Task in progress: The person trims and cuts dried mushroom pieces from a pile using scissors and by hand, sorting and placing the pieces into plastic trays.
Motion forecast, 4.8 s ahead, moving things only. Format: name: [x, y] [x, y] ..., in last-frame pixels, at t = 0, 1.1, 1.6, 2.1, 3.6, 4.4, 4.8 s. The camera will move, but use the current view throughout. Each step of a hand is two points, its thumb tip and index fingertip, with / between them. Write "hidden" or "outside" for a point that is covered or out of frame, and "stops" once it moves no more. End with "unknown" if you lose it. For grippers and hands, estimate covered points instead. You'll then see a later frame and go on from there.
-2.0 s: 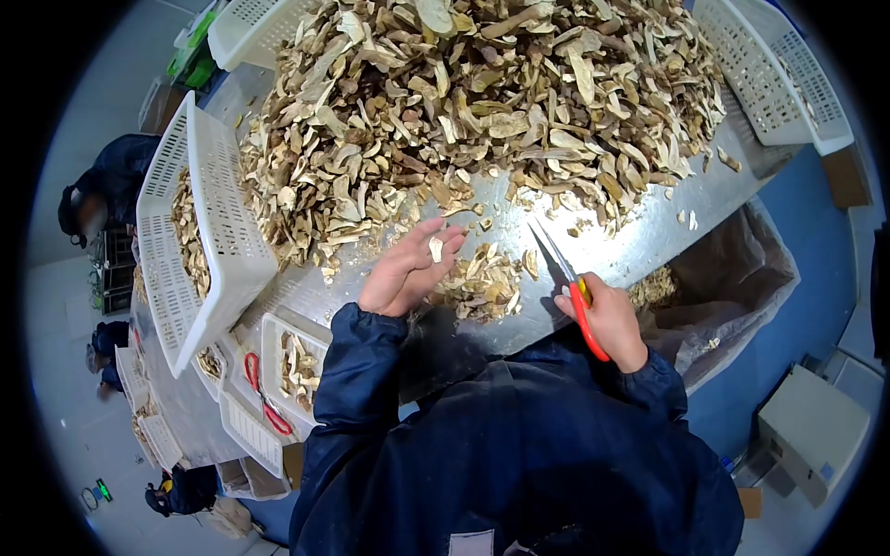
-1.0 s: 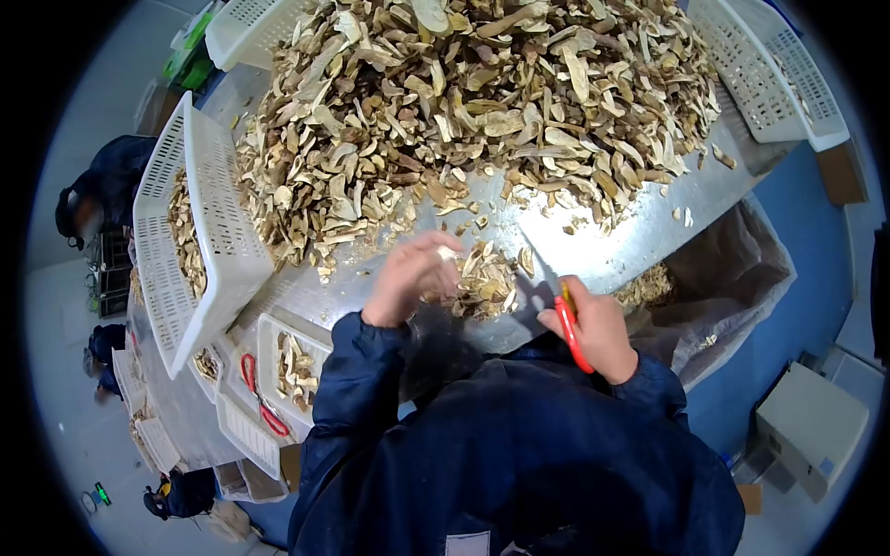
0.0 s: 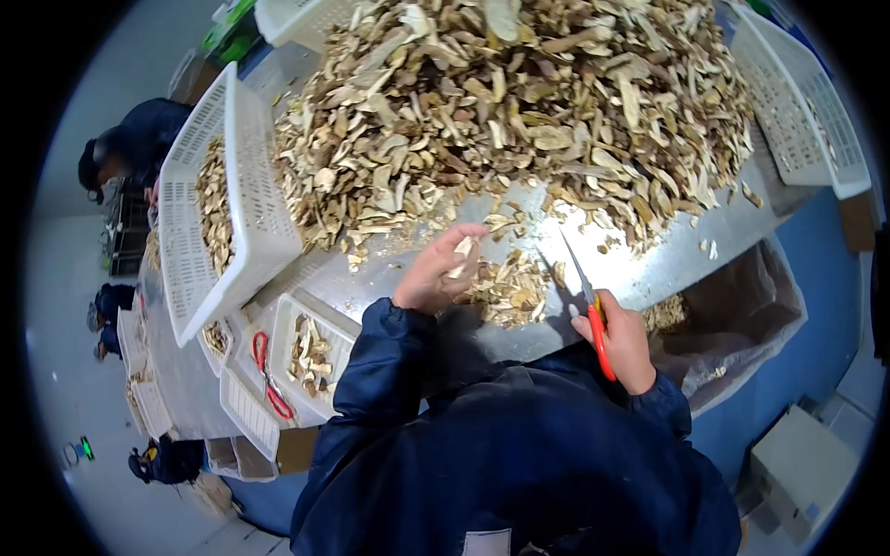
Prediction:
red and yellow handled scissors: [591, 302] [581, 312] [573, 327] [567, 326] [593, 287] [555, 322] [549, 332]
pale dried mushroom slice: [463, 249] [510, 255] [519, 281] [510, 289] hidden hidden hidden
curved dried mushroom piece: hidden hidden hidden hidden [407, 240] [483, 280] [495, 300]
left hand: [466, 250]/[477, 244] [501, 265]/[509, 265] [515, 284]/[513, 290] [506, 294]/[507, 299] [409, 249]/[397, 240] [483, 292]/[497, 304] [493, 310]/[505, 321]
right hand: [571, 321]/[594, 304] [562, 349]/[586, 293] [557, 355]/[577, 315] [551, 363]/[571, 306] [575, 307]/[596, 287] [534, 360]/[552, 298] [532, 363]/[549, 325]

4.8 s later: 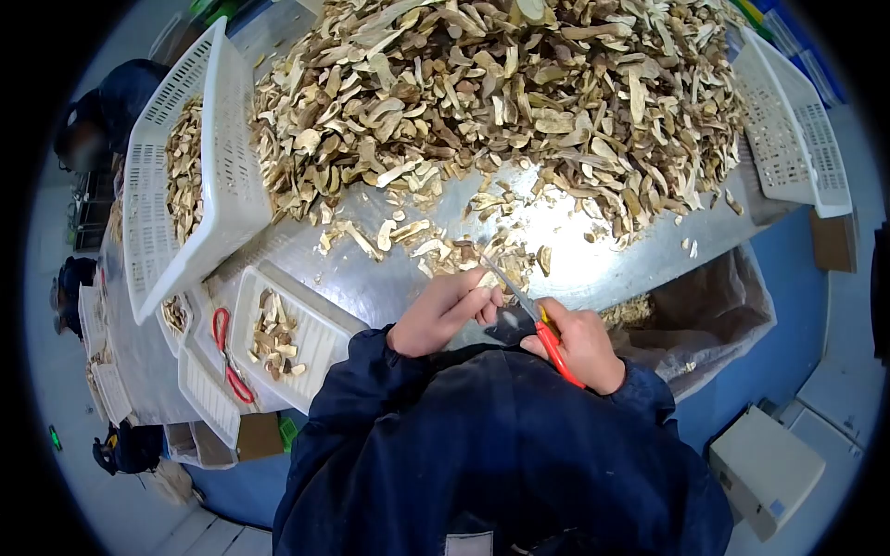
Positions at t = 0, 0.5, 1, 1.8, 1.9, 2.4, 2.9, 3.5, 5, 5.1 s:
red and yellow handled scissors: [538, 317] [565, 293] [545, 304] [562, 296] [565, 295] [568, 294] [573, 292] [573, 292] [547, 305] [549, 307]
bunch of slender dried mushroom slices: [364, 243] [364, 243] [380, 259] [375, 244] [356, 253] [353, 249] [350, 245] hidden [460, 333] [460, 334]
left hand: [487, 290]/[497, 303] [346, 240]/[336, 244] [383, 231]/[384, 232] [387, 239]/[379, 233] [359, 239]/[362, 228] [399, 181]/[392, 177] [353, 217]/[355, 204] [414, 214]/[411, 197] [480, 295]/[522, 307] [484, 304]/[523, 312]
right hand: [520, 348]/[537, 310] [544, 318]/[557, 290] [527, 332]/[544, 295] [544, 323]/[557, 290] [545, 321]/[559, 288] [548, 320]/[564, 288] [552, 315]/[569, 282] [553, 316]/[572, 283] [541, 345]/[550, 276] [543, 347]/[549, 278]

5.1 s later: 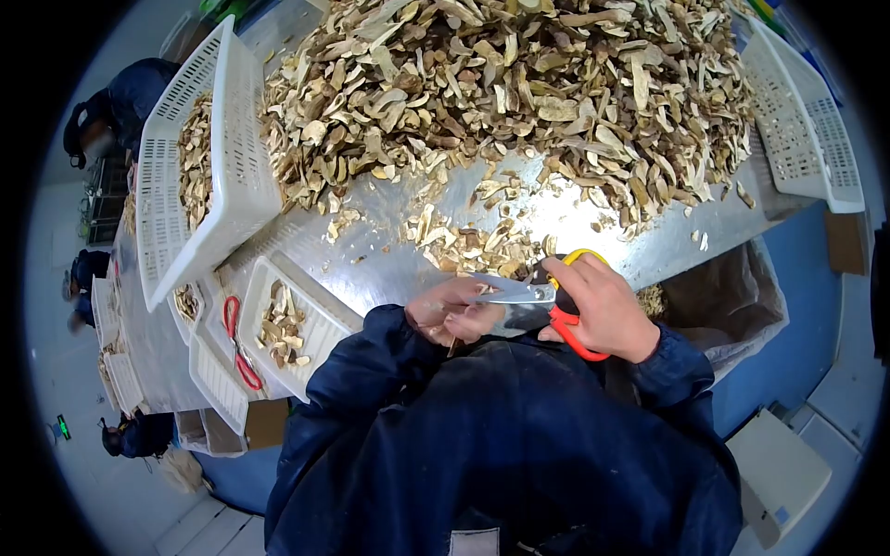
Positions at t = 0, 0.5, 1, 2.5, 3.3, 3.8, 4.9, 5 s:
red and yellow handled scissors: [551, 295] [550, 309] [551, 314] [516, 296] [566, 265] [611, 263] [534, 286] [533, 288]
bunch of slender dried mushroom slices: [459, 320] [456, 326] [455, 334] [420, 336] [340, 341] hidden hidden hidden
left hand: [483, 290]/[524, 300] [497, 317]/[524, 315] [501, 329]/[522, 334] [451, 318]/[456, 316] [328, 306]/[330, 300] [317, 271]/[314, 250] [464, 248]/[464, 235] [465, 251]/[465, 238]
right hand: [544, 336]/[550, 265] [559, 338]/[556, 287] [560, 345]/[553, 289] [521, 325]/[513, 266] [547, 301]/[557, 242] [588, 282]/[602, 254] [513, 320]/[539, 258] [513, 319]/[539, 260]

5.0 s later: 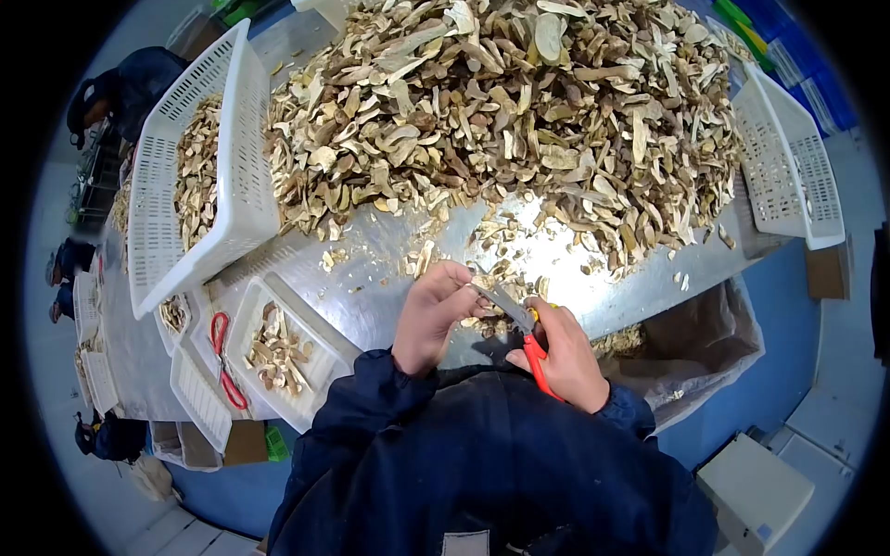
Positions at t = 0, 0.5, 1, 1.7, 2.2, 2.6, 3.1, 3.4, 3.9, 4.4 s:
red and yellow handled scissors: [530, 328] [580, 303] [571, 308] [570, 312] [564, 319] [567, 317] [566, 313] [566, 313] stops
short white mushroom sliver: hidden hidden hidden hidden [344, 227] [344, 227] [340, 222] [338, 231] [334, 249] hidden
left hand: [471, 292]/[470, 280] [345, 258]/[360, 265] [359, 245]/[349, 238] [295, 236]/[340, 219] [329, 267]/[342, 254] [328, 231]/[320, 234] [350, 224]/[332, 230] [348, 228]/[338, 219] [329, 239]/[335, 250] [339, 215]/[324, 216]
right hand: [509, 357]/[535, 302] [555, 322]/[573, 303] [558, 326]/[579, 322] [556, 322]/[578, 317] [555, 321]/[575, 309] [556, 323]/[577, 317] [553, 322]/[578, 314] [567, 318]/[573, 315] [554, 326]/[577, 317] [556, 327]/[575, 315]

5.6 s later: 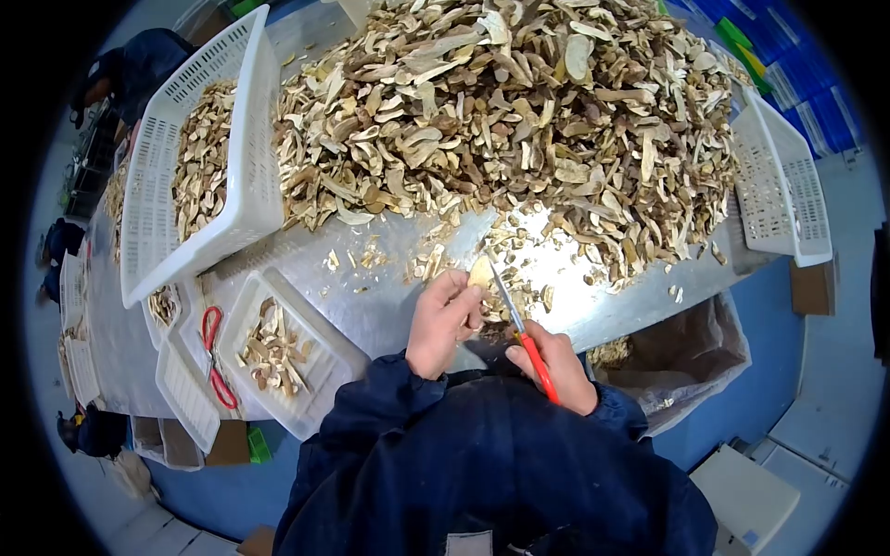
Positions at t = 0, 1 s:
red and yellow handled scissors: [521, 329] [570, 299]
tan oval mushroom slice: [481, 274] [471, 327]
left hand: [473, 287]/[474, 288] [430, 322]/[435, 313]
right hand: [506, 354]/[517, 329] [557, 317]/[580, 322]

